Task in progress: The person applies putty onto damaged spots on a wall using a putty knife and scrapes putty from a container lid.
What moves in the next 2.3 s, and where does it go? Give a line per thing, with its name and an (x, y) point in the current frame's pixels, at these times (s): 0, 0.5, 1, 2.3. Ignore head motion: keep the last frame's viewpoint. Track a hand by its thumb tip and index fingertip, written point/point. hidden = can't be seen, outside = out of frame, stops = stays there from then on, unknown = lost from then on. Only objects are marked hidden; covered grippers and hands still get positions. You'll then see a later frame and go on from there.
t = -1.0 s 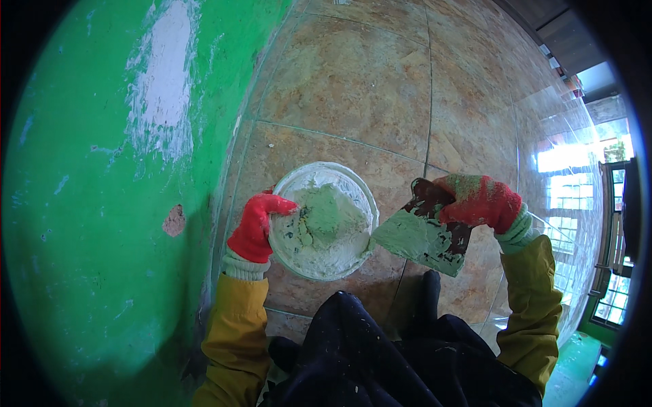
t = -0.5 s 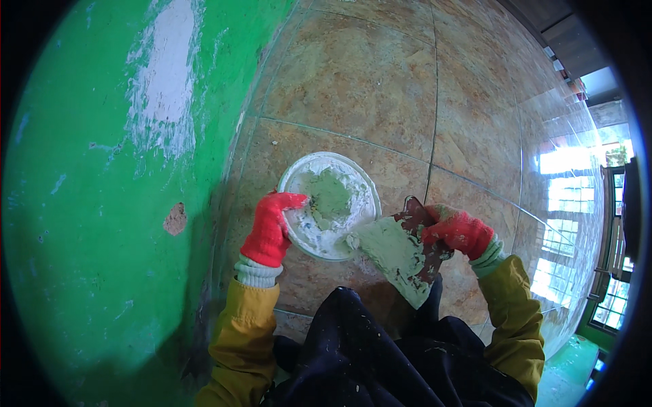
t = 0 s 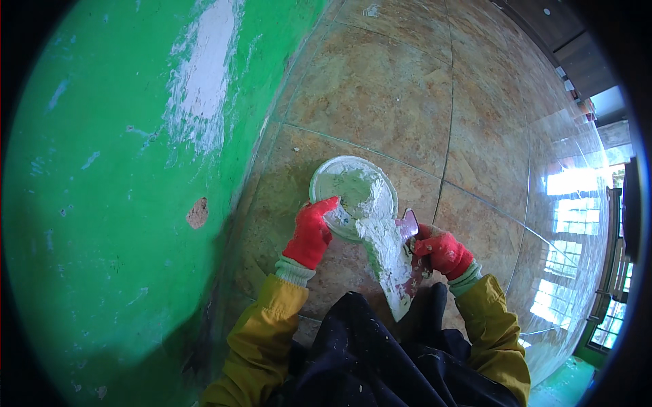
round white lid with putty: (354, 196) (327, 191) (324, 193) (339, 205)
wide putty knife with dark red grip: (393, 258) (418, 205) (439, 174) (399, 197)
left hand: (337, 217)/(337, 204) (309, 209)/(310, 195) (301, 217)/(305, 200) (324, 230)/(324, 214)
right hand: (417, 247)/(402, 232) (441, 214)/(436, 192) (450, 206)/(457, 186) (410, 213)/(412, 195)

